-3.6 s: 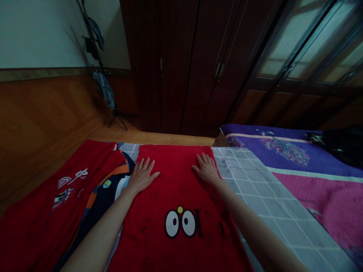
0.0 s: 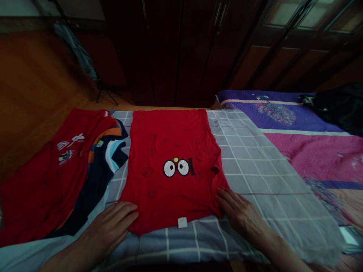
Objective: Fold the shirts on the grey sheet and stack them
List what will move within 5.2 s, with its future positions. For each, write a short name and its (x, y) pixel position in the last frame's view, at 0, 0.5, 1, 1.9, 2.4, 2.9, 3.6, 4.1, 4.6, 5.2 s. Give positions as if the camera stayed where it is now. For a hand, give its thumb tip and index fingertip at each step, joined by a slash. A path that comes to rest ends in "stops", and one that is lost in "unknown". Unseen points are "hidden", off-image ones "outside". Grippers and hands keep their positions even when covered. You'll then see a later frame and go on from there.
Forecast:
red shirt with cartoon eyes: (174, 160) (175, 174) (175, 175) (174, 150) (174, 151) (173, 150) (177, 151) (174, 149) stops
right hand: (229, 205)/(216, 199) (254, 238)/(239, 237) (244, 205)/(238, 212) (202, 123)/(202, 125) (203, 123)/(201, 124) (187, 128)/(184, 129) (198, 123)/(195, 124) (196, 125)/(195, 126) stops

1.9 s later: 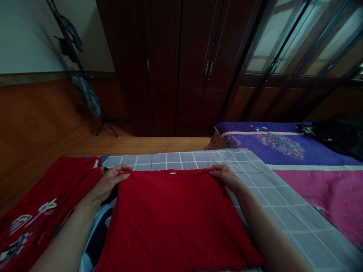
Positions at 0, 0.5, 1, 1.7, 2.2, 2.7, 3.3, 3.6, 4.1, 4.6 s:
left hand: (133, 174)/(134, 170) (134, 178)/(137, 177) (157, 191)/(164, 186) (188, 173)/(186, 174) (189, 170)/(189, 171) (178, 172)/(177, 162) (148, 216)/(148, 193) (142, 217)/(147, 195) (146, 218)/(147, 195) (147, 218)/(147, 196)
right hand: (209, 174)/(209, 175) (209, 172)/(207, 171) (192, 182)/(188, 182) (204, 172)/(200, 173) (202, 174)/(200, 175) (202, 174)/(201, 174) (201, 175)/(201, 173) (137, 220)/(145, 191) (223, 204)/(230, 189) (155, 230)/(158, 200)

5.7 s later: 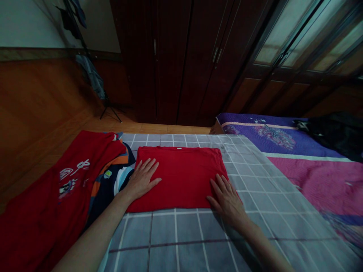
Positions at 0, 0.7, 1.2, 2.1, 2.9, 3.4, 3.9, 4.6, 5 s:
red shirt with cartoon eyes: (180, 177) (180, 177) (180, 177) (180, 177) (180, 177) (180, 177) (185, 177) (160, 174) (160, 174)
left hand: (160, 179)/(159, 163) (172, 204)/(176, 184) (154, 189)/(151, 170) (155, 158)/(150, 146) (150, 192)/(148, 174) (146, 190)/(145, 175) (137, 185)/(143, 175) (132, 176)/(133, 169) (136, 181)/(134, 170)
right hand: (208, 197)/(210, 180) (206, 207)/(205, 190) (221, 187)/(225, 173) (222, 190)/(218, 179) (230, 191)/(224, 184) unknown

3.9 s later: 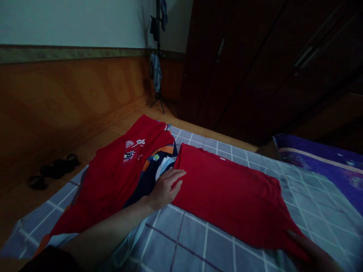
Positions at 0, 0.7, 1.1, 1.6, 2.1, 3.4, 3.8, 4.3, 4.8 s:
red shirt with cartoon eyes: (227, 195) (199, 178) (199, 178) (199, 176) (199, 180) (212, 204) stops
left hand: (180, 180)/(188, 173) (178, 170)/(177, 163) (179, 176)/(178, 164) (177, 179)/(177, 166) (175, 180)/(178, 166) (214, 227)/(221, 206) (211, 227)/(221, 205) (209, 222)/(222, 198) (229, 201)/(227, 175)
right hand: (286, 230)/(279, 226) (175, 189)/(173, 177) (175, 203)/(171, 190) (203, 209)/(197, 212) (216, 223)/(208, 219) (217, 205)/(214, 187) (223, 192)/(224, 176) (218, 188)/(218, 175) (216, 190)/(219, 173)

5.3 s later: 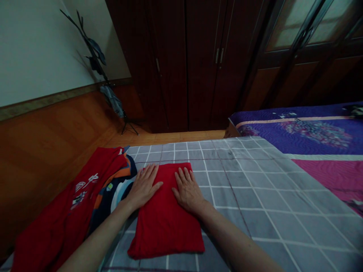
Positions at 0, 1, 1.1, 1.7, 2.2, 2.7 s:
left hand: (162, 183)/(159, 167) (161, 218)/(158, 189) (170, 205)/(167, 178) (186, 232)/(189, 199) (163, 243)/(167, 212) (154, 235)/(153, 208)
right hand: (173, 188)/(175, 173) (171, 190)/(173, 173) (170, 194)/(168, 178) (185, 176)/(188, 163) (185, 176)/(188, 163) (172, 217)/(172, 191)

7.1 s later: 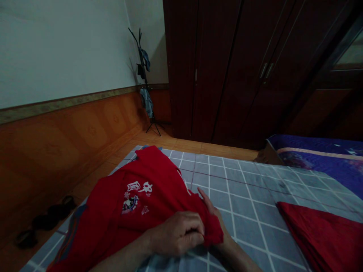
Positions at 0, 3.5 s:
red shirt with white characters: (139, 204) (218, 237)
left hand: (202, 237)/(196, 243) (142, 257)/outside

